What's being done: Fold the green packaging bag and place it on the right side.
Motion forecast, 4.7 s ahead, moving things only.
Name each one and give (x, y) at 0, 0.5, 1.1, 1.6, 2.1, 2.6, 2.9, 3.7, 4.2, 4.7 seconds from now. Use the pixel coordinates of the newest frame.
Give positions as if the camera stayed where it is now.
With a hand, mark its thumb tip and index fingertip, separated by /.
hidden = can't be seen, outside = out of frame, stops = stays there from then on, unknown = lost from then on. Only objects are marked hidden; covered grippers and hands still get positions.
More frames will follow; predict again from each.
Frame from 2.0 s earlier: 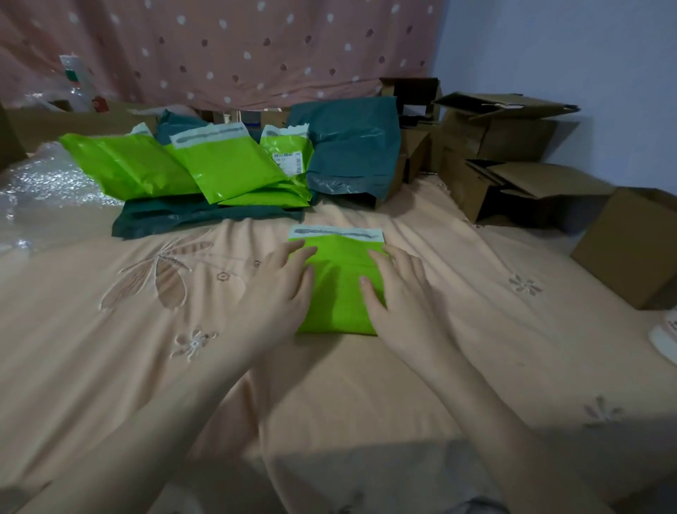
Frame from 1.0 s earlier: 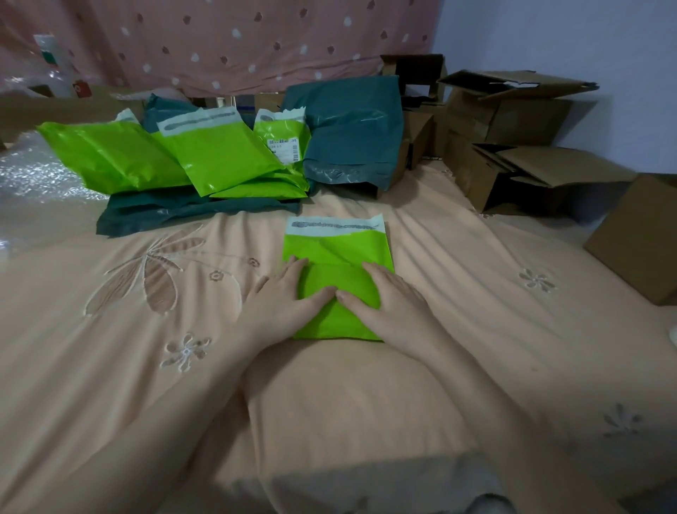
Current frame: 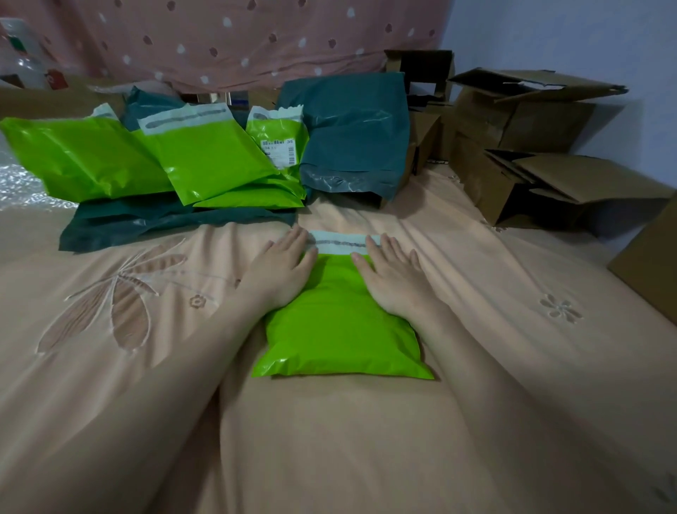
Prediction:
lime green mailer bag: (341, 304) (338, 302) (339, 294) (350, 310) (352, 328) (352, 340) (358, 329) (359, 311) (359, 312) (367, 310)
left hand: (316, 246)/(309, 227) (300, 274)/(267, 248) (287, 278)/(293, 254) (276, 273)/(284, 265) (299, 278)/(298, 269) (304, 307)/(285, 305) (285, 291)/(288, 293) (295, 299)/(285, 329) (295, 305)/(267, 321) (325, 309)/(303, 300)
right hand: (354, 256)/(367, 235) (368, 279)/(391, 257) (390, 292)/(401, 251) (415, 282)/(402, 280) (418, 253)/(398, 282) (402, 320)/(422, 293) (411, 327)/(432, 286) (407, 315)/(434, 286) (410, 326)/(432, 297) (436, 315)/(423, 287)

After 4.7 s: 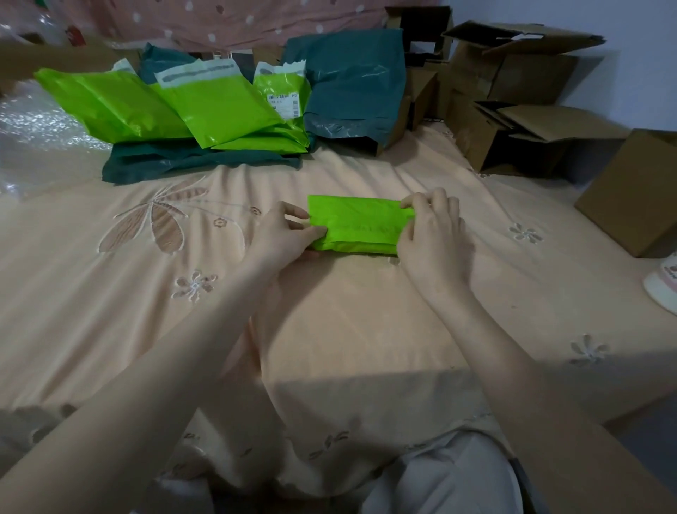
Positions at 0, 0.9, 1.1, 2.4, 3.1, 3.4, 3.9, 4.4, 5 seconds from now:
lime green mailer bag: (360, 224) (384, 222) (385, 223) (384, 221) (391, 224) (394, 225) (404, 204) (515, 195) (553, 203)
left hand: (326, 226)/(308, 219) (316, 233)/(329, 230) (315, 232)/(331, 230) (389, 262)/(387, 235) (398, 262)/(387, 237) (386, 246)/(365, 227) (383, 233)/(376, 202) (489, 218)/(476, 186) (538, 218)/(526, 193)
right hand: (415, 227)/(406, 207) (337, 263)/(345, 236) (342, 266)/(352, 235) (390, 278)/(402, 235) (397, 275)/(437, 245) (417, 226)/(437, 202) (406, 223)/(428, 191) (499, 213)/(531, 196) (538, 219)/(560, 200)

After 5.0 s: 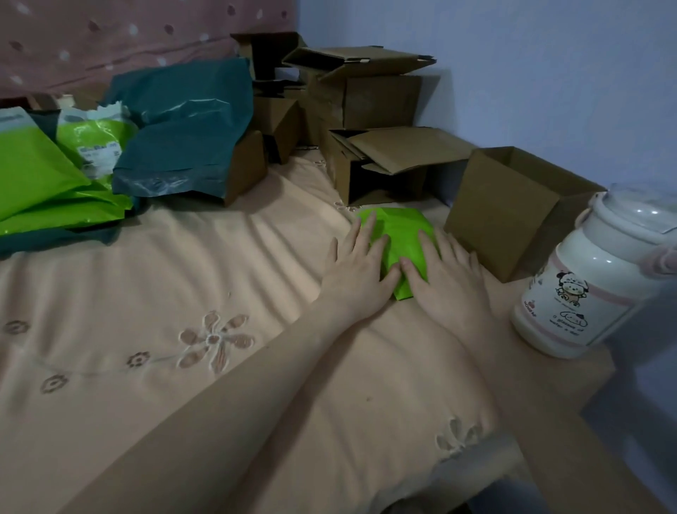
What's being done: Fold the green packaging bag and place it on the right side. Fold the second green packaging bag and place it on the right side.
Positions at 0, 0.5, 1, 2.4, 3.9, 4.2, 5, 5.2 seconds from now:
lime green mailer bag: (404, 246) (402, 245) (376, 260) stops
lime green mailer bag: (26, 164) (26, 164) (26, 164) (26, 164) outside (59, 163) (108, 352) (115, 345)
left hand: (400, 259)/(387, 229) (396, 253)/(379, 218) (322, 225)/(302, 175) outside outside outside (54, 353)/(94, 307) (92, 390)/(136, 317)
right hand: (403, 258)/(423, 230) (401, 249)/(422, 213) (340, 214)/(363, 165) (12, 201)/(43, 162) (6, 168)/(84, 120) (95, 165)/(147, 135) (130, 323)/(163, 279) (111, 379)/(145, 318)

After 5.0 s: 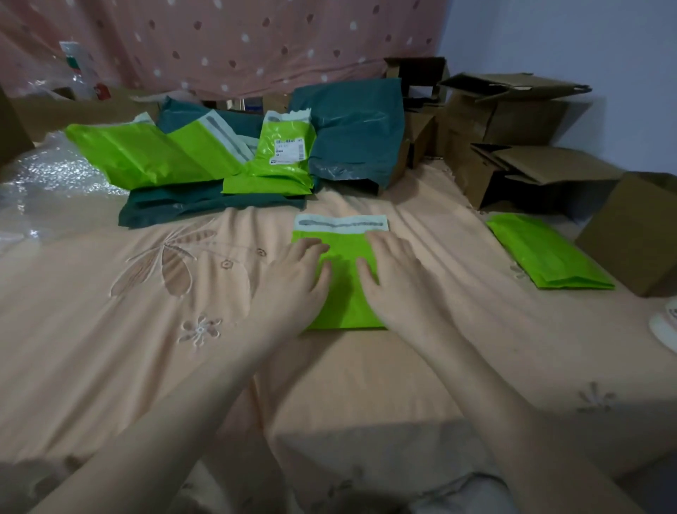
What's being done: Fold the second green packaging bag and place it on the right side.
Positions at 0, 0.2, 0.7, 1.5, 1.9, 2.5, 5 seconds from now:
lime green mailer bag: (342, 272) (343, 270) (343, 268) (349, 278) (348, 286) (348, 283) (358, 276)
left hand: (332, 261)/(325, 245) (343, 290)/(342, 258) (344, 292)/(346, 265) (327, 236)/(313, 205) (347, 239)/(344, 221) (347, 240)/(318, 213) unknown
right hand: (361, 256)/(368, 235) (347, 289)/(346, 261) (345, 289)/(345, 267) (375, 241)/(388, 209) (341, 250)/(343, 222) (351, 243)/(374, 220) (413, 227)/(408, 239)

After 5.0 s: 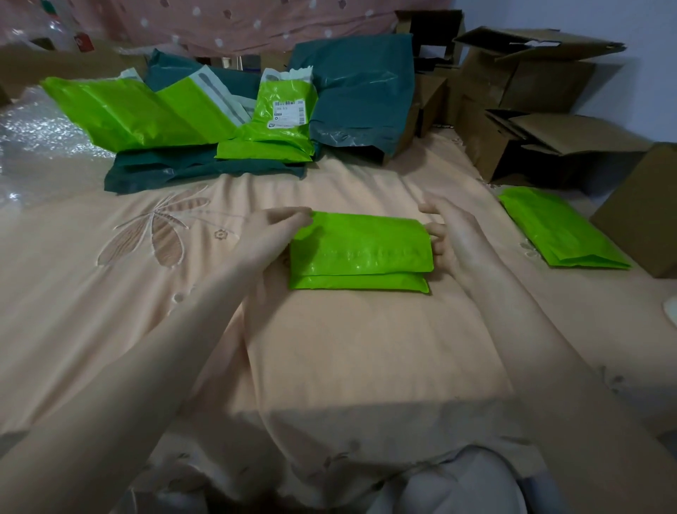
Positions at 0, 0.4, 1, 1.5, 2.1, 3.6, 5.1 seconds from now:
right hand: (421, 199)/(415, 212) (403, 253)/(416, 228) (390, 251)/(410, 231) (395, 255)/(410, 237) (395, 232)/(397, 212) (315, 291)/(319, 257) (372, 286)/(380, 245)

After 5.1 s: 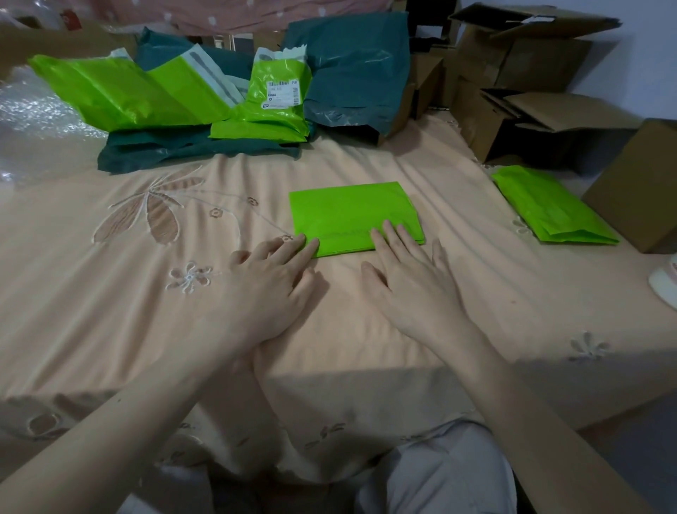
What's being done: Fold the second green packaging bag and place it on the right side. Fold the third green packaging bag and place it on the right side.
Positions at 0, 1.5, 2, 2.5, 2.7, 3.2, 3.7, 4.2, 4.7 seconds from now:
lime green mailer bag: (354, 218) (381, 252) (447, 216) (553, 185) (559, 183) (551, 193) (565, 188) (570, 177) (570, 177)
left hand: (315, 265)/(317, 240) (331, 238)/(329, 208) (408, 228)/(412, 207) (526, 184)/(523, 175) (534, 183)/(526, 169) (538, 201)/(524, 173) (546, 185)/(530, 154) (510, 157)/(496, 112) (384, 129)/(368, 84)
right hand: (366, 261)/(374, 222) (390, 237)/(408, 207) (457, 213)/(474, 204) (557, 178)/(570, 182) (561, 178)/(575, 168) (550, 197)/(563, 180) (567, 178)/(591, 153) (540, 150)/(564, 113) (419, 130)/(442, 87)

